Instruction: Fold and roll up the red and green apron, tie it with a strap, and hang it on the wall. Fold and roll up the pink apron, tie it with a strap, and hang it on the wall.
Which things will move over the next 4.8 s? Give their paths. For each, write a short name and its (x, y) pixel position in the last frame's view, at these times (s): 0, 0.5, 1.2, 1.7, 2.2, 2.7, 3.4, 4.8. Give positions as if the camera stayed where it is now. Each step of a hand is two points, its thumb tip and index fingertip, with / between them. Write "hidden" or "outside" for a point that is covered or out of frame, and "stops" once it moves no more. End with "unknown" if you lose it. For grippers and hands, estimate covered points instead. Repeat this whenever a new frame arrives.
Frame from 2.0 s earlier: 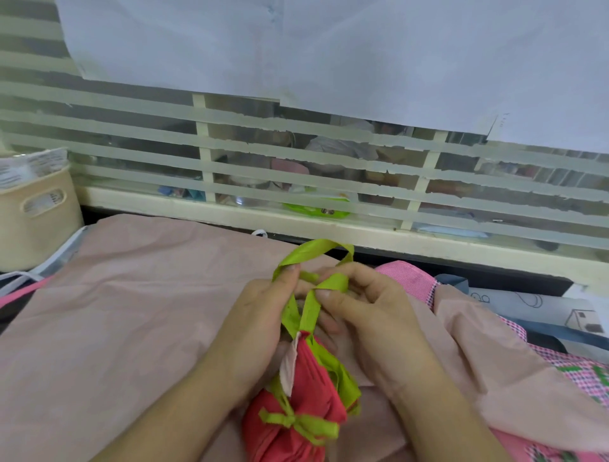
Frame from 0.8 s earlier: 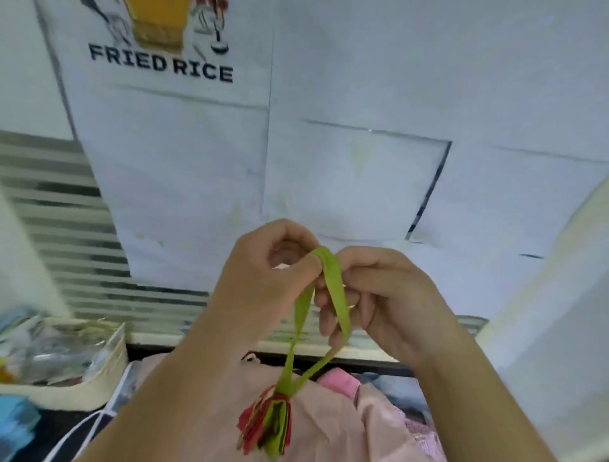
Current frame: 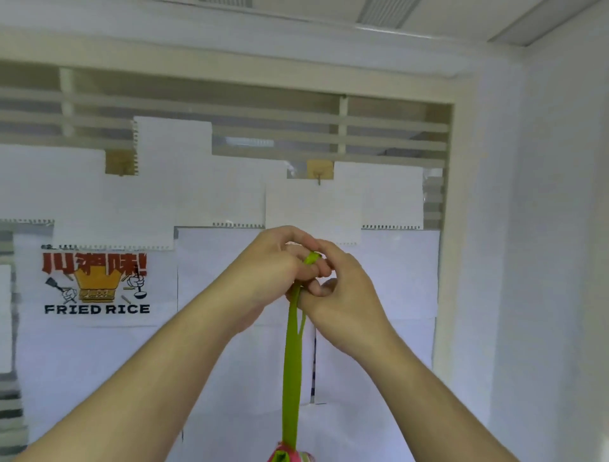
red and green apron: (288, 454) (330, 356) (321, 335) (323, 344) stops
left hand: (306, 275)/(318, 255) (315, 199)/(316, 205) (305, 201)/(304, 206) (294, 274)/(294, 275) outside outside outside (152, 360)/(157, 381)
right hand: (298, 292)/(294, 262) (344, 202)/(349, 212) (331, 209)/(335, 214) (319, 268)/(327, 274) outside outside outside (270, 381)/(268, 392)

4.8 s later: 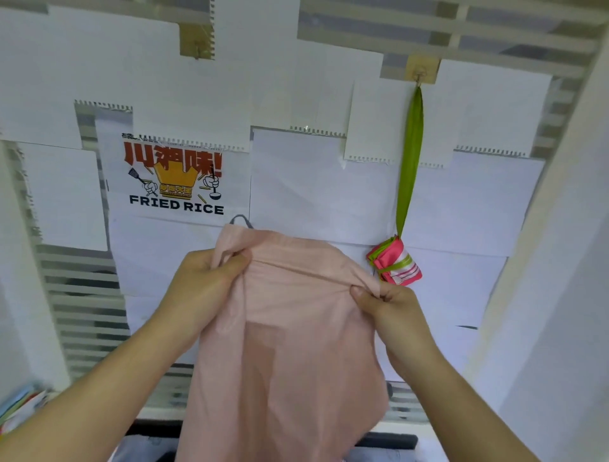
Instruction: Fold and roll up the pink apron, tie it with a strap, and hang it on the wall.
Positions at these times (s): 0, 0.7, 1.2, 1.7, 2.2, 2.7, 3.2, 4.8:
pale pink apron with grey straps: (285, 352) (285, 402) (286, 395) (316, 412) outside (295, 398) (308, 403) hidden
left hand: (248, 251)/(252, 271) (299, 302)/(285, 305) (231, 270)/(209, 287) (173, 403)/(161, 405) (310, 394)/(290, 395) (222, 320)/(200, 314) (209, 310)/(211, 325) unknown
right hand: (354, 287)/(348, 297) (313, 322)/(314, 295) (393, 324)/(393, 323) (396, 404)/(404, 413) (308, 367)/(301, 373) (417, 283)/(392, 286) (443, 278)/(432, 289) unknown

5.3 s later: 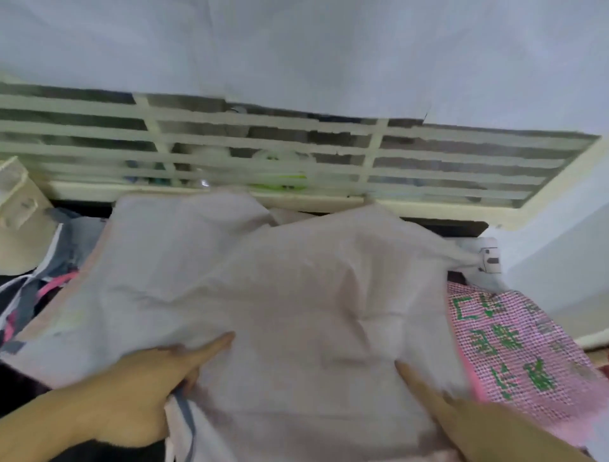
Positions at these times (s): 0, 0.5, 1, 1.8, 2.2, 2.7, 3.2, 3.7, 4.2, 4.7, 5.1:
pale pink apron with grey straps: hidden hidden outside (322, 384) (331, 315) (336, 325) (303, 342) (276, 364) (256, 411) (278, 364) (269, 361)

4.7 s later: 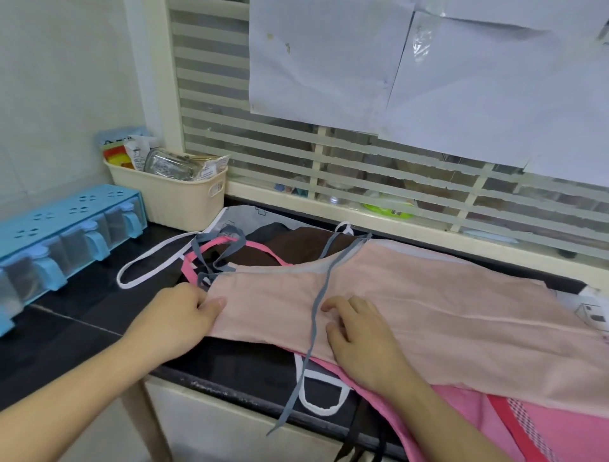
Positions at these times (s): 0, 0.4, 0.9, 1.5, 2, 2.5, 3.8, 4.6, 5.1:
pale pink apron with grey straps: (404, 319) (397, 314) (406, 312) (401, 313) (402, 309) (423, 319) (437, 325) (428, 320) (420, 308)
left hand: (223, 297)/(197, 323) (236, 258)/(244, 251) (233, 282)/(227, 282) (235, 279)/(232, 288) (231, 274)/(230, 290) (218, 290)/(220, 280) (441, 331)/(438, 305) (493, 405)/(482, 348) (320, 321)/(331, 324)
right hand: (331, 323)/(322, 309) (331, 321)/(321, 307) (316, 308)/(327, 316) (333, 276)/(316, 266) (338, 255)/(332, 245) (354, 294)/(357, 268) (488, 354)/(481, 319) (508, 405)/(487, 356) outside/(606, 410)

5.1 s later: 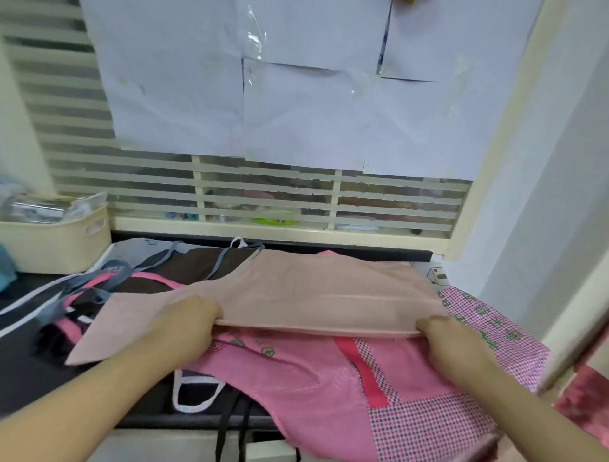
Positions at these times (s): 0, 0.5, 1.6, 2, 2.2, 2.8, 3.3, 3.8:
pale pink apron with grey straps: (281, 297) (291, 318) (290, 328) (272, 324) (273, 321) (273, 314) stops
left hand: (194, 329)/(210, 330) (127, 299)/(136, 311) (102, 369)/(128, 347) (90, 321)/(114, 300) unknown
right hand: (433, 341)/(425, 342) (474, 330)/(475, 341) unknown

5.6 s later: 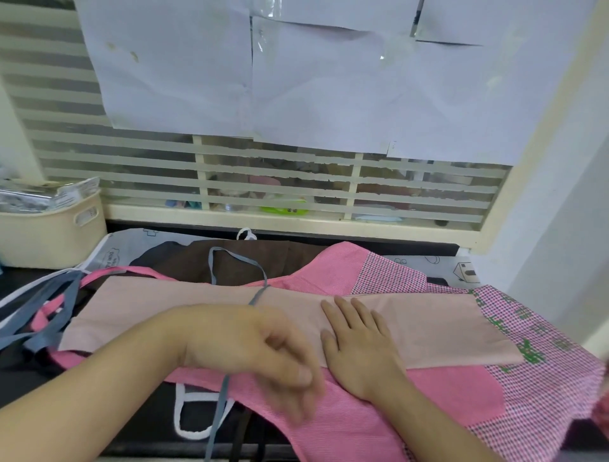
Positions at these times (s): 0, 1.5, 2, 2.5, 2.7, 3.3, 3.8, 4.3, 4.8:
pale pink apron with grey straps: (290, 319) (291, 325) (291, 325) (186, 330) (183, 324) (185, 323) (184, 328) stops
left hand: (309, 373)/(321, 387) (336, 359)/(314, 304) (309, 351)/(315, 309) (141, 276)/(158, 288) (110, 332)/(135, 295) (83, 315)/(108, 300) (157, 308)/(173, 272) (182, 330)/(182, 292) (175, 327)/(175, 291)
right hand: (326, 327)/(326, 297) (465, 319)/(451, 329) (417, 299)/(428, 300) (193, 367)/(164, 301) (209, 366)/(189, 314) (293, 342)/(294, 314) (245, 335)/(243, 288) (265, 326)/(270, 296) (259, 325)/(265, 296)

